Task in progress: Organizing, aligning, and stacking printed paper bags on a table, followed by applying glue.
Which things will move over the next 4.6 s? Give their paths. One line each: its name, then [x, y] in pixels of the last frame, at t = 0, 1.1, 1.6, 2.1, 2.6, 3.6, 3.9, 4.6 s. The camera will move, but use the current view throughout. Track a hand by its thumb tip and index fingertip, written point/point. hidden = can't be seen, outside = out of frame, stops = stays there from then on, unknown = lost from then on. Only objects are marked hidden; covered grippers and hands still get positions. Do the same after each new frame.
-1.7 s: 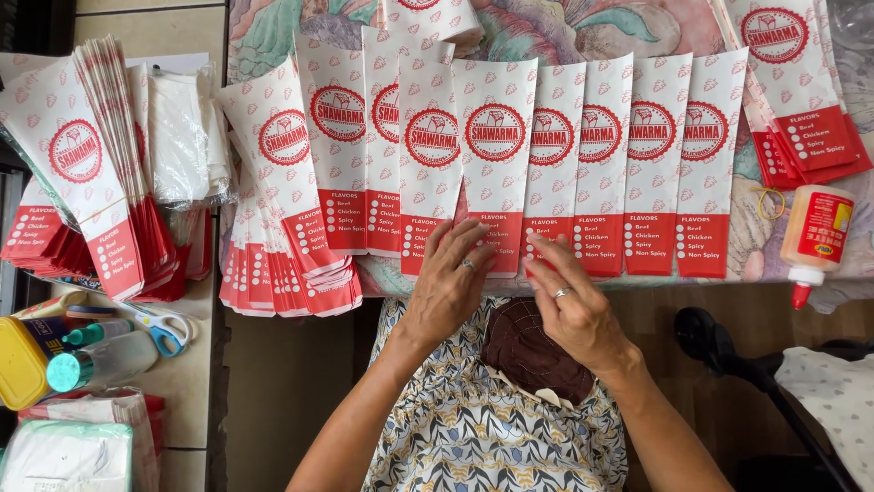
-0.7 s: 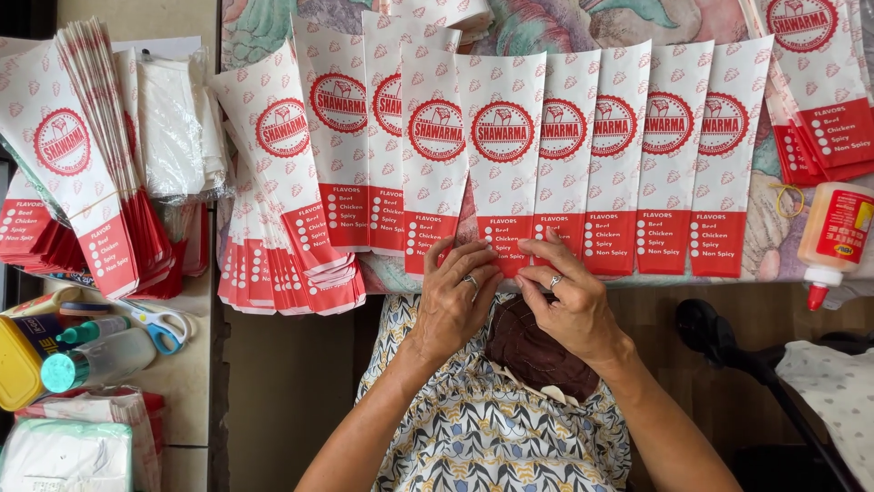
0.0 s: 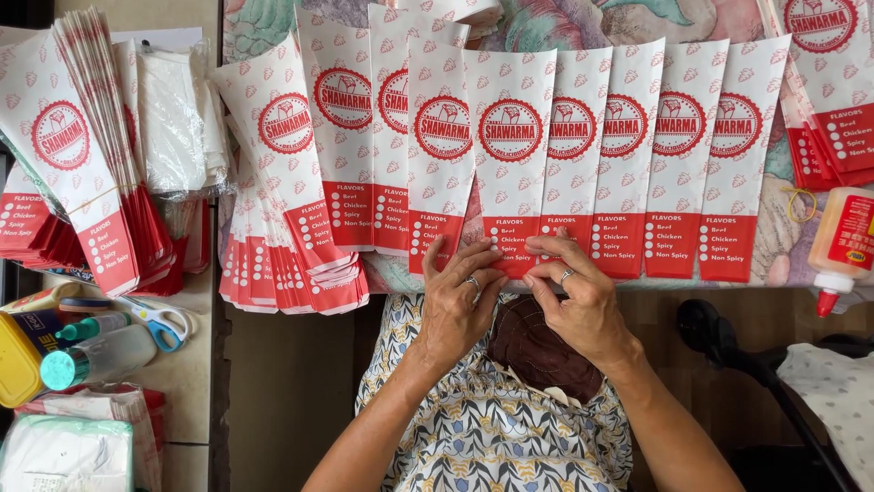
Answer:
red and white shawarma paper bag: [344, 130] [344, 130] [344, 130] [344, 130] [344, 130] [344, 130] [344, 130] [368, 122]
left hand: [508, 275]/[502, 279] [431, 273]/[463, 230] [492, 255]/[487, 230] [462, 285]/[462, 274] [455, 285]/[455, 278] [455, 273]/[451, 273] [453, 271]/[454, 268] [375, 224]/[366, 197]
right hand: [523, 274]/[529, 275] [530, 275]/[508, 258] [534, 275]/[514, 260] [499, 287]/[482, 275] [469, 287]/[470, 280] [472, 274]/[479, 274] [475, 277]/[477, 269] [480, 276]/[463, 265]

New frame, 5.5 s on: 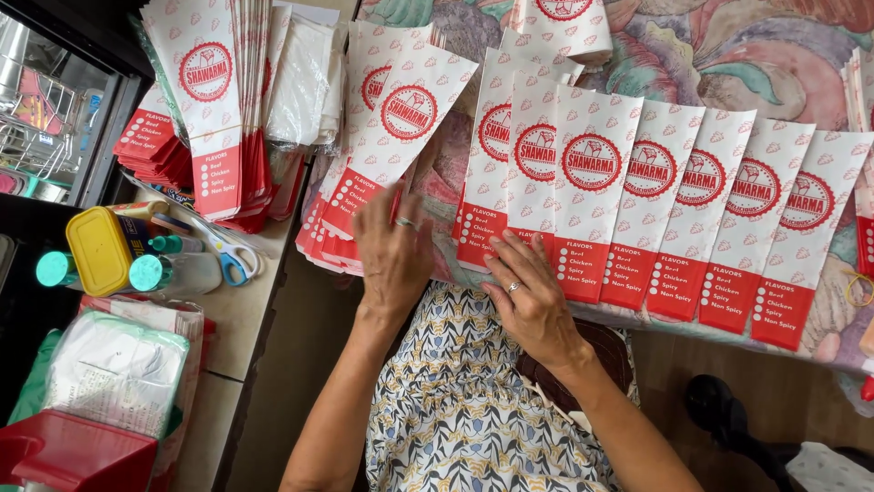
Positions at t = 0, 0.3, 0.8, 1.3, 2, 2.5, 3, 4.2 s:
red and white shawarma paper bag: [490, 161] [491, 161] [490, 159] [449, 165] stops
left hand: [424, 219]/[419, 198] [465, 222]/[454, 192] [466, 216]/[457, 207] [422, 241]/[415, 219] [485, 268]/[494, 248] [483, 275]/[486, 253] [466, 276]/[473, 258] [473, 266]/[473, 259]
right hand: [483, 284]/[485, 260] [525, 285]/[535, 256] [475, 291]/[478, 252] [483, 288]/[484, 250] [520, 282]/[524, 259] [521, 298]/[527, 264] [489, 286]/[490, 267] [487, 272]/[492, 271]

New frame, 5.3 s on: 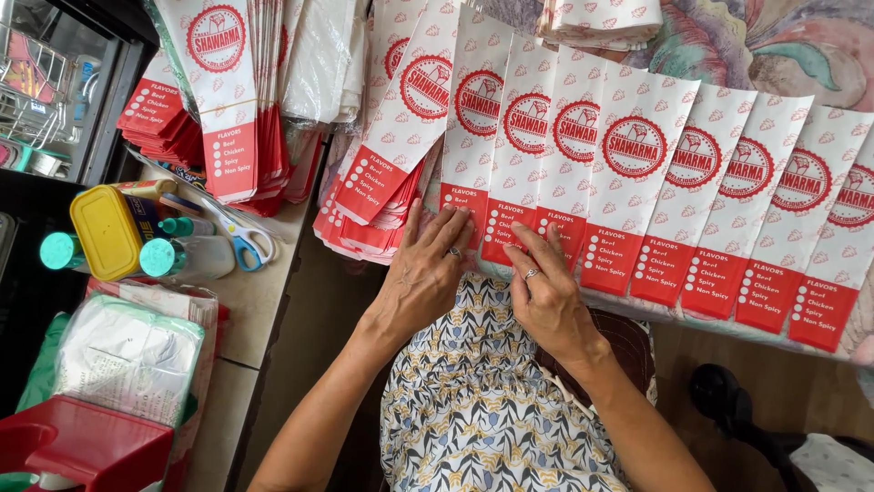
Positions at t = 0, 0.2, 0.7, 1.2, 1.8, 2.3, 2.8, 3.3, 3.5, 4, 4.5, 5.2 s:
red and white shawarma paper bag: [472, 134] [473, 138] [474, 138] [472, 139] [485, 136] [597, 153] stops
left hand: [471, 263]/[472, 231] [471, 265]/[474, 232] [446, 255]/[449, 245] [446, 245]/[442, 241] [441, 241]/[449, 234] [473, 253]/[504, 255] [783, 348]/[801, 332] [803, 321]/[794, 320] [779, 331]/[796, 311] [759, 337]/[798, 309] [754, 335]/[797, 309] [803, 312]/[799, 311]
right hand: [516, 266]/[504, 248] [520, 266]/[507, 248] [456, 260]/[459, 249] [459, 252]/[463, 250] [460, 251]/[466, 249] [571, 271]/[577, 262] outside outside outside outside [873, 375]/outside outside

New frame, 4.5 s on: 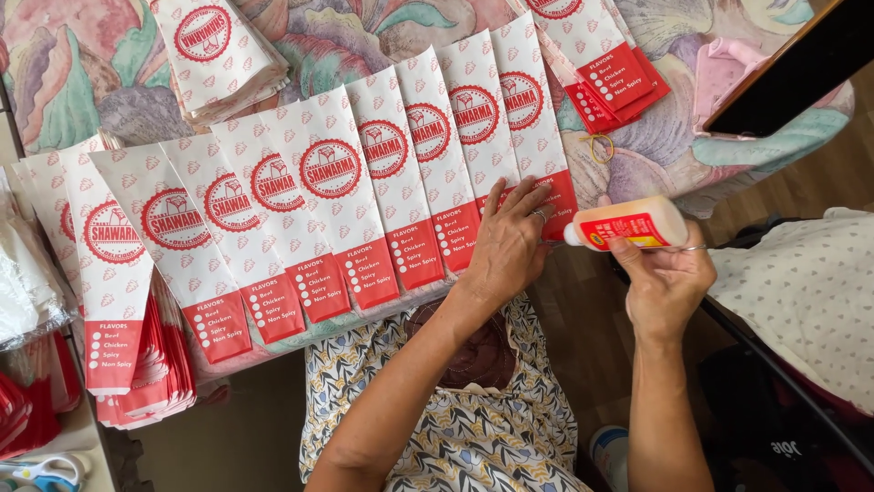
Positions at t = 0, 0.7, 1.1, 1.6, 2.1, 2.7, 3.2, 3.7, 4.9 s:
glue bottle with red nozzle: [627, 227] [630, 226] [639, 226] [673, 224] [588, 230] [557, 238] [582, 237] [579, 236] [507, 249]
left hand: [543, 247]/[552, 208] [547, 213]/[551, 211] [529, 223]/[548, 207] [515, 216]/[530, 200] [510, 265]/[509, 236] [509, 268]/[510, 234] [506, 243]/[510, 235] [488, 239]/[509, 235] [459, 278]/[465, 246]
right hand: [614, 235]/[652, 216] [621, 234]/[659, 213] [627, 234]/[664, 226] [666, 230]/[700, 216] [585, 243]/[616, 221] [550, 251]/[584, 227] [575, 246]/[612, 223] [573, 245]/[609, 223] [508, 261]/[534, 224]

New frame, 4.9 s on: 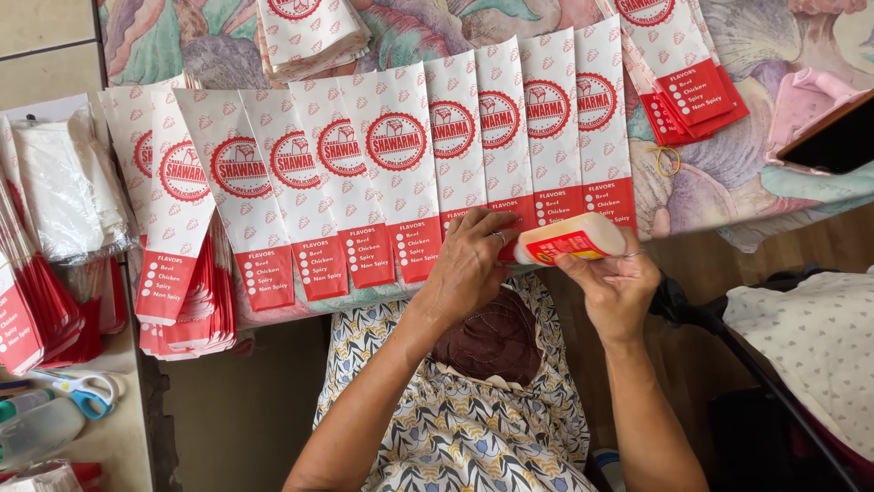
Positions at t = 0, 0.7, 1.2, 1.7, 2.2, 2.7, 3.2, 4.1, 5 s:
glue bottle with red nozzle: [571, 242] [617, 241] [589, 243] [601, 243] [556, 241] [556, 239] [542, 243] [576, 240] [495, 251]
left hand: [505, 268]/[517, 237] [512, 258]/[516, 238] [494, 242]/[516, 240] [490, 241]/[514, 242] [466, 271]/[467, 261] [468, 271]/[471, 253] [468, 277]/[468, 251] [438, 255]/[466, 250] [418, 285]/[417, 259]
right hand: [558, 258]/[590, 226] [607, 255]/[644, 230] [579, 258]/[616, 230] [591, 256]/[639, 221] [544, 257]/[580, 225] [548, 254]/[579, 222] [536, 262]/[565, 230] [568, 253]/[605, 223] [491, 270]/[512, 240]

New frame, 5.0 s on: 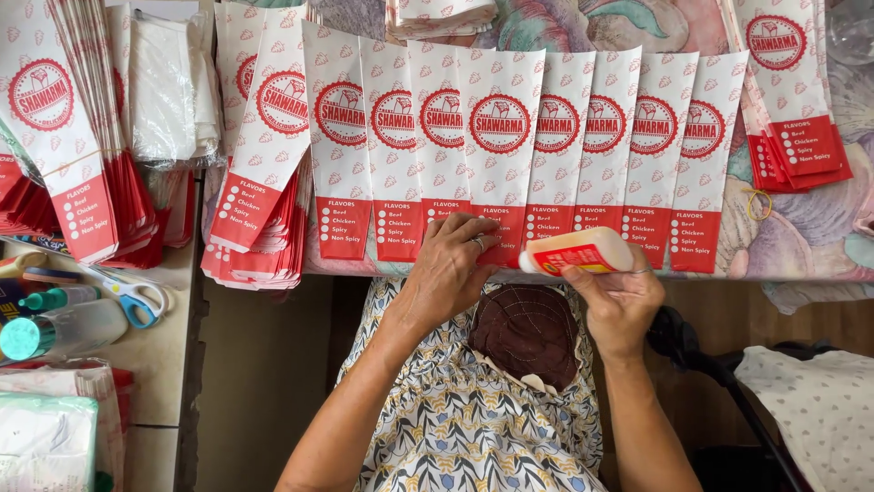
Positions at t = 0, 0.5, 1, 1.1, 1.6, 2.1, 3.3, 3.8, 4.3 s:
glue bottle with red nozzle: [576, 254] [543, 253] [591, 252] [565, 247] [480, 241] [526, 244] [434, 238] [479, 239] [461, 242]
left hand: [492, 270]/[498, 245] [479, 248]/[499, 247] [442, 235]/[460, 236] [441, 247]/[447, 246] [440, 275]/[437, 249] [445, 255]/[446, 245] [386, 274]/[389, 241] [394, 259]/[390, 241] [369, 246]/[390, 239]
right hand: [568, 272]/[598, 247] [533, 271]/[560, 246] [581, 264]/[621, 239] [556, 262]/[592, 236] [473, 259]/[497, 233] [519, 263]/[548, 239] [429, 255]/[450, 226] [474, 255]/[501, 226] [457, 260]/[480, 232]

